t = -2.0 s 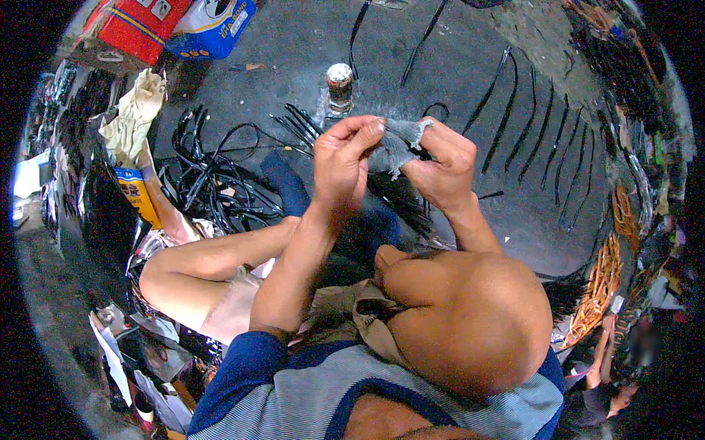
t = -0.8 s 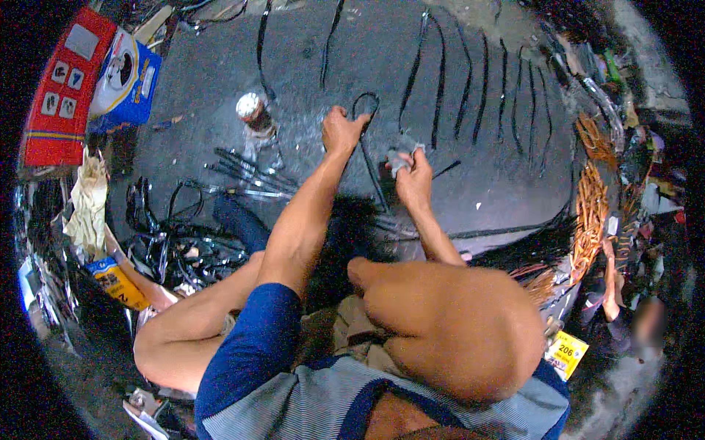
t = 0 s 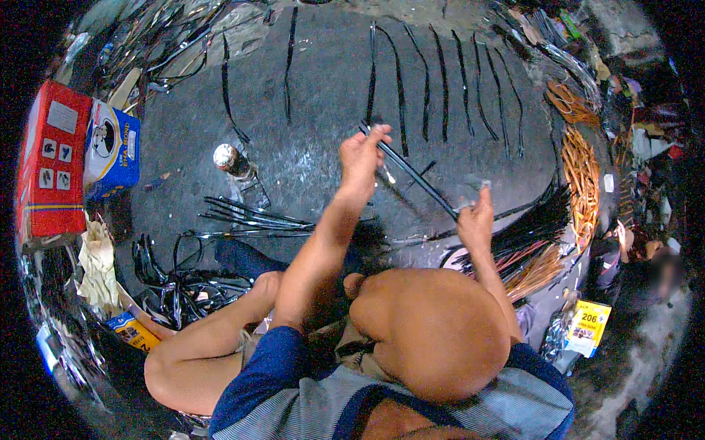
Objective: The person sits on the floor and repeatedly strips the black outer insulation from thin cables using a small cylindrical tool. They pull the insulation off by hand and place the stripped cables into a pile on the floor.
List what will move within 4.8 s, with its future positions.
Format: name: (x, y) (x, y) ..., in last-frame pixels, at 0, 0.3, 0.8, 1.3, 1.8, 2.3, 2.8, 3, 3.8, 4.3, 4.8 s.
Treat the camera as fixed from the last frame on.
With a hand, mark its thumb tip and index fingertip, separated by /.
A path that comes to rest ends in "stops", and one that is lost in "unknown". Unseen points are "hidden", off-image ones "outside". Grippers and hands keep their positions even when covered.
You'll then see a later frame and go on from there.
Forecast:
grey cloth rag: (476, 189) (489, 194) (369, 182) (332, 182) (366, 209) (445, 232) (399, 212) (392, 184) (333, 181) (328, 190) (421, 226)
thin black strip: (413, 174) (416, 167) (375, 182) (333, 178) (281, 204) hidden hidden hidden hidden hidden hidden
thin black strip: (226, 88) (226, 88) (226, 88) (226, 88) (226, 88) (226, 88) (225, 79) (228, 76) (314, 170) (289, 181) (292, 218)
left hand: (381, 129)/(387, 131) (369, 139)/(368, 140) (357, 172)/(353, 169) (313, 175)/(313, 172) (217, 188)/(218, 188) (205, 180)/(189, 177) (244, 139)/(247, 134) (260, 117)/(264, 111) (313, 172)/(309, 167) (251, 169)/(254, 167) (190, 201)/(192, 208)
right hand: (464, 202)/(476, 182) (482, 209)/(489, 190) (371, 193)/(369, 173) (332, 186)/(335, 178) (362, 215)/(361, 209) (448, 237)/(451, 233) (406, 215)/(404, 208) (386, 185)/(386, 175) (337, 192)/(329, 174) (330, 195)/(324, 186) (426, 231)/(428, 226)

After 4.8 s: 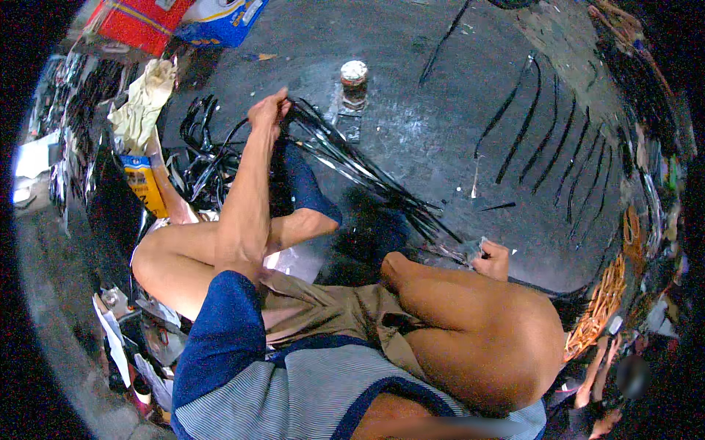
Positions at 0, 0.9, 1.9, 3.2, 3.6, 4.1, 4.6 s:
grey cloth rag: (474, 251) (485, 176) (442, 159) (482, 242) (492, 179) (421, 155) (440, 165)
thin black strip: (443, 40) (452, 40) (462, 131) hidden hidden hidden hidden
thin black strip: (501, 110) (501, 110) (501, 110) (503, 96) (497, 94) (460, 123) (469, 129)
thin black strip: (527, 119) (527, 119) (527, 119) (527, 119) (545, 118) (551, 141) (554, 144)
left hand: (286, 92)/(282, 99) (447, 101)/(449, 97) (422, 144)/(423, 138) (471, 156)/(475, 153) (483, 146)/(488, 136) (412, 137)/(407, 131) (417, 142)/(417, 136)
right hand: (474, 258)/(478, 255) (482, 176)/(488, 165) (442, 177)/(449, 167) (479, 251)/(483, 243) (481, 197)/(501, 174) (422, 172)/(431, 161) (441, 180)/(448, 170)

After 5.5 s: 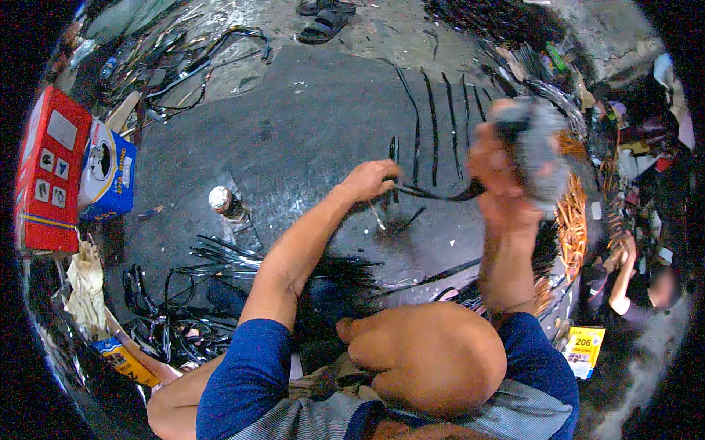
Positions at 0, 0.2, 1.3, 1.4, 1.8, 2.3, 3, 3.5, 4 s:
grey cloth rag: (540, 152) (646, 172) (360, 245) (368, 254) (420, 273) (348, 172) (318, 159) (297, 220) (299, 225)
thin black strip: (441, 197) (504, 189) (291, 233) (277, 247) (300, 263) hidden hidden hidden hidden
thin black strip: (394, 165) (395, 171) (365, 138) (365, 138) (365, 138) (365, 138) (390, 137) (384, 190) (293, 219)
left hand: (380, 185)/(395, 173) (387, 183)/(386, 180) (216, 218)/(225, 212) (196, 226)/(205, 221) (195, 237)/(199, 237) (280, 172)/(276, 166) (306, 170)/(304, 167) (281, 214)/(273, 207) (277, 221)/(274, 210)
right hand: (548, 148)/(505, 107) (639, 164)/(630, 144) (351, 255)/(346, 244) (364, 258)/(360, 248) (424, 277)/(423, 272) (349, 180)/(346, 168) (336, 188)/(326, 159) (310, 233)/(312, 220) (310, 232)/(306, 220)

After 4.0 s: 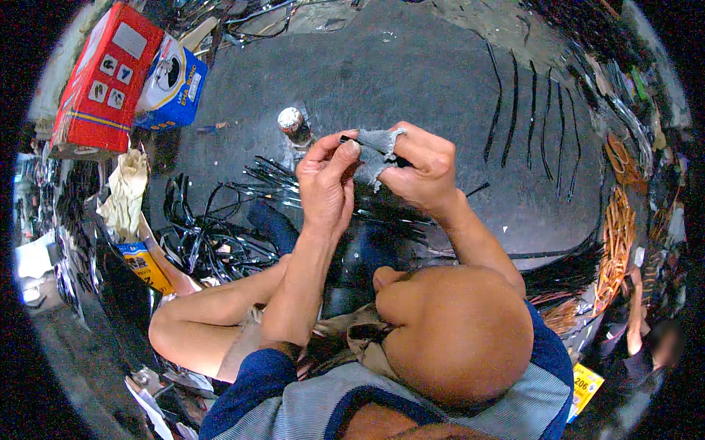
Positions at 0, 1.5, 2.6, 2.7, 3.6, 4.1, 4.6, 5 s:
grey cloth rag: (374, 154) (486, 152) (404, 169) (405, 171) (410, 191) (468, 234) (494, 170) (478, 160)
thin black strip: (499, 101) (501, 93) (457, 134) (456, 135) (365, 171) hidden hidden hidden
left hand: (352, 145)/(351, 134) (375, 161)/(376, 149) (393, 159)/(387, 154) (392, 160)/(387, 155) (323, 152)/(321, 148) (244, 170)/(247, 176) (290, 163)/(279, 155) (421, 180)/(428, 152)
right hand: (383, 164)/(384, 150) (489, 154)/(495, 149) (407, 183)/(411, 167) (408, 183)/(412, 169) (414, 206)/(413, 191) (472, 242)/(473, 237) (492, 170)/(501, 164) (482, 169)/(481, 160)

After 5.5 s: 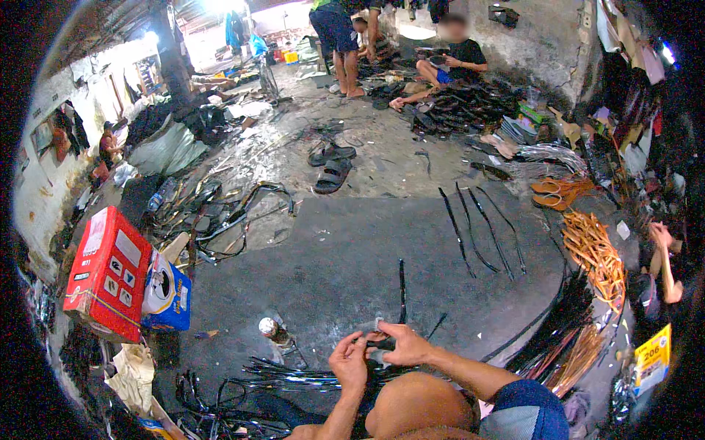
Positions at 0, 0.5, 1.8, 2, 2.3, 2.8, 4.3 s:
grey cloth rag: (377, 335) (358, 345) (476, 277) (471, 264) (401, 310) (346, 343) hidden
thin black strip: (402, 295) (385, 307) hidden hidden hidden hidden hidden
thin black strip: (457, 231) (457, 231) (457, 231) (464, 225) (420, 263) (350, 344) (290, 366)
left hand: (367, 340)/(363, 334) (343, 344)/(341, 341) (273, 357)/(259, 350) (296, 355)/(290, 349) (390, 348)/(386, 326) (339, 342)/(333, 339) (237, 363)/(239, 362)
right hand: (379, 352)/(377, 331) (364, 353)/(361, 343) (474, 278)/(488, 263) (465, 270)/(473, 255) (415, 327)/(411, 308) (352, 355)/(347, 337) (325, 364)/(321, 356)

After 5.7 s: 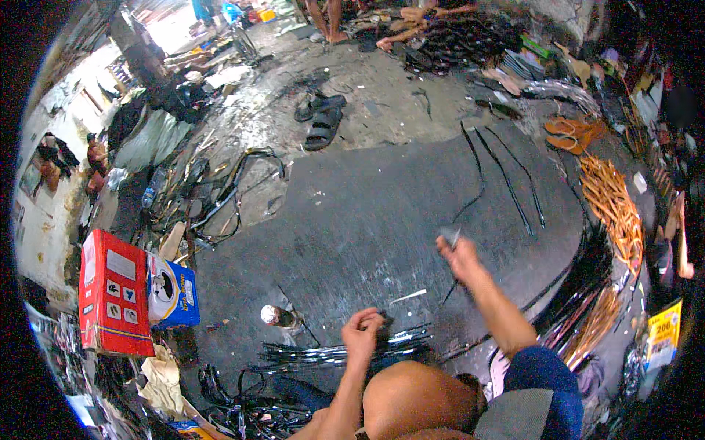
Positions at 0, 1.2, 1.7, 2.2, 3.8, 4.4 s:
grey cloth rag: (449, 235) (390, 287) (363, 314) (334, 325) (437, 340) (532, 221)
thin black strip: (481, 181) (372, 241) (350, 270) (346, 283) hidden hidden
left hand: (383, 317)/(378, 309) (370, 302)/(362, 296) (336, 330)/(332, 326) (322, 328)/(319, 325) (248, 355)/(254, 359) (294, 343)/(284, 337)
right hand: (458, 234)/(451, 231) (404, 279)/(387, 278) (362, 322)/(358, 300) (348, 335)/(337, 321) (445, 345)/(449, 338) (525, 226)/(538, 216)

